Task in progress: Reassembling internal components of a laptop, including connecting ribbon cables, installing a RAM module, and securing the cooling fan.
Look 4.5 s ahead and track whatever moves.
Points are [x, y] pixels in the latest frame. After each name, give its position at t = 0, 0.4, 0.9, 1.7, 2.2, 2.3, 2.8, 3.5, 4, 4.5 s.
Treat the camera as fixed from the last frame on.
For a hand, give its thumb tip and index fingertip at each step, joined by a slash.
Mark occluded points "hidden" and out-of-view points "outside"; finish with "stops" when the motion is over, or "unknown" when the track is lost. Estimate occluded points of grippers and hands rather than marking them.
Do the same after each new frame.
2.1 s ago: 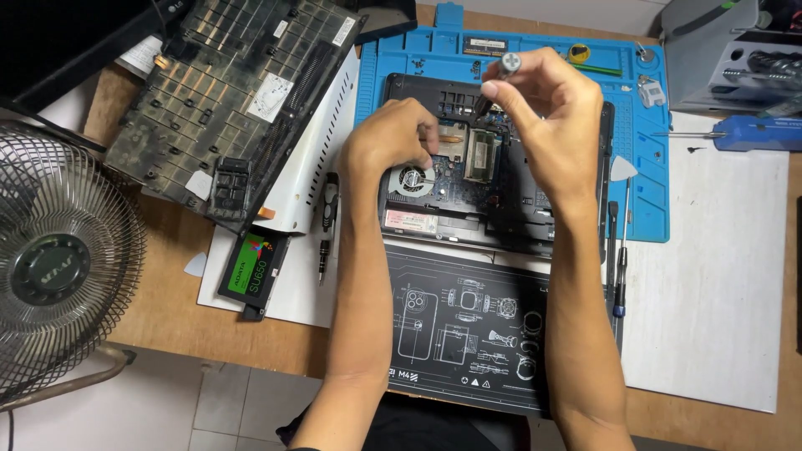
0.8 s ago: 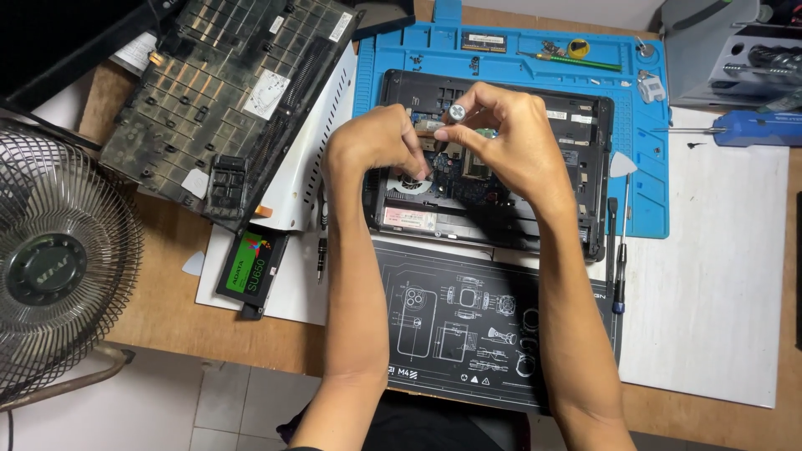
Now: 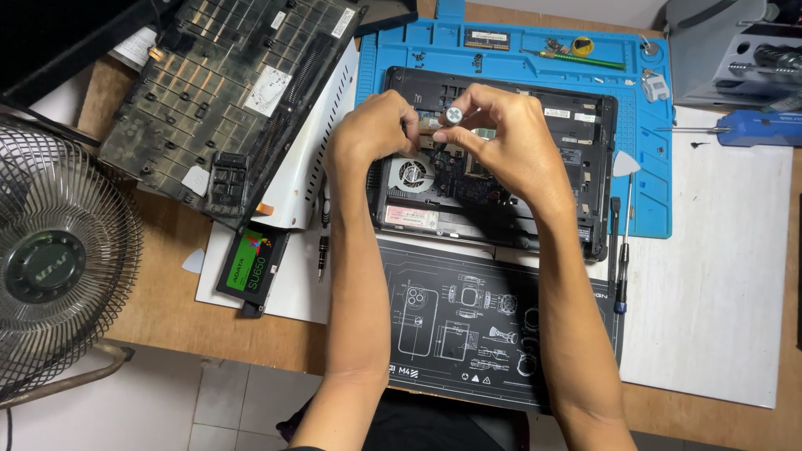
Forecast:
precision screwdriver with silver cap: [446, 128] [443, 127] [438, 121] [443, 124] [442, 125] [442, 124] [447, 125] [446, 110] [413, 61] [412, 61]
left hand: [413, 156]/[413, 153] [423, 159]/[417, 146] [436, 150]/[440, 141] [427, 128]/[447, 138] [423, 130]/[451, 142] [418, 131]/[439, 140] [453, 160]/[450, 137] [457, 137]/[462, 122] [424, 62]/[421, 76] [423, 62]/[420, 73]
right hand: [434, 133]/[454, 130] [428, 136]/[462, 128] [439, 125]/[436, 97] [433, 133]/[440, 116] [432, 133]/[440, 117] [431, 132]/[439, 116] [435, 132]/[441, 115] [435, 129]/[445, 85] [438, 149]/[436, 142] [435, 155]/[429, 150]

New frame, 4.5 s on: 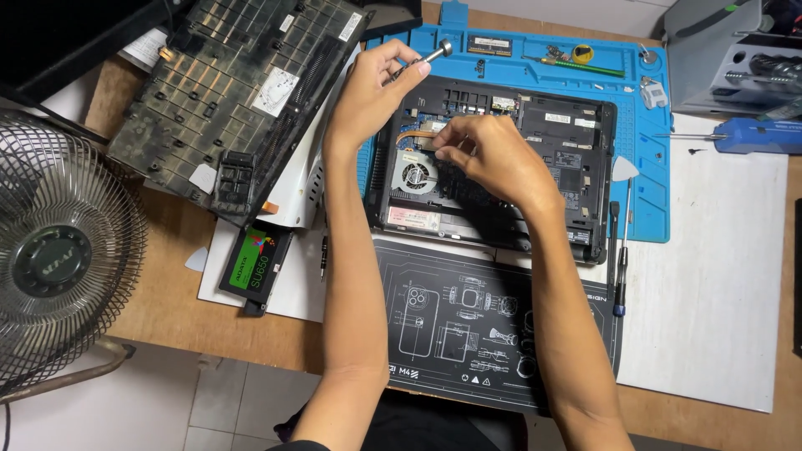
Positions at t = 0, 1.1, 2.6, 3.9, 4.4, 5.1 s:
precision screwdriver with silver cap: [417, 64] [411, 63] [413, 74] [414, 81] stops
left hand: [428, 64]/[425, 75] [420, 65]/[420, 65] [421, 76]/[413, 89] [422, 82]/[413, 95] stops
right hand: [439, 156]/[432, 151] [437, 160]/[434, 153] [441, 164]/[446, 169] [462, 166]/[457, 171] [441, 164]/[445, 170] [438, 162]/[438, 162]

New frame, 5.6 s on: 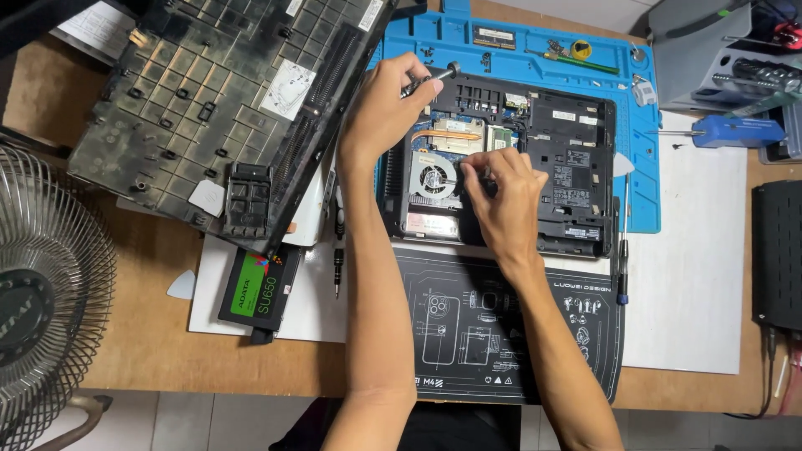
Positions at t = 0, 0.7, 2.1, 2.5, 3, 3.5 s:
precision screwdriver with silver cap: [427, 80] [427, 80] [503, 158] [515, 167] [530, 179] [532, 176]
left hand: [438, 82]/[425, 97] [439, 83]/[424, 97] [513, 176]/[504, 169] [518, 189]/[509, 172] [534, 196]/[521, 183] [562, 191]/[566, 140]
right hand: [461, 169]/[465, 171] [461, 166]/[466, 167] [505, 178]/[523, 151] [513, 183]/[523, 163] [513, 189]/[531, 172] [519, 186]/[537, 173]

